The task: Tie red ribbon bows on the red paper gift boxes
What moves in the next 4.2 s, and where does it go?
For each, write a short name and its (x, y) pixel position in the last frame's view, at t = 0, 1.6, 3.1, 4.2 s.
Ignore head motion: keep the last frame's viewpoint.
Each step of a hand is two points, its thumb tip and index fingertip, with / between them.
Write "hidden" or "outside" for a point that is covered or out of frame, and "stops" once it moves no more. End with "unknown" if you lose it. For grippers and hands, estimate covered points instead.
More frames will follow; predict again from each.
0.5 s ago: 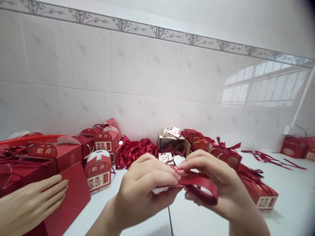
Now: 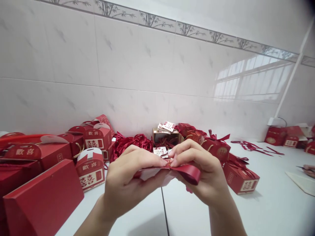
red paper gift box with ribbon loop: (165, 169) (276, 152) stops
plain red paper gift box: (47, 197) (47, 197) hidden (166, 184)
left hand: (167, 170)/(166, 167) (163, 158)/(157, 156) unknown
right hand: (173, 172)/(173, 169) (285, 134)/(285, 129) (161, 181)/(158, 182) (169, 176)/(172, 169)

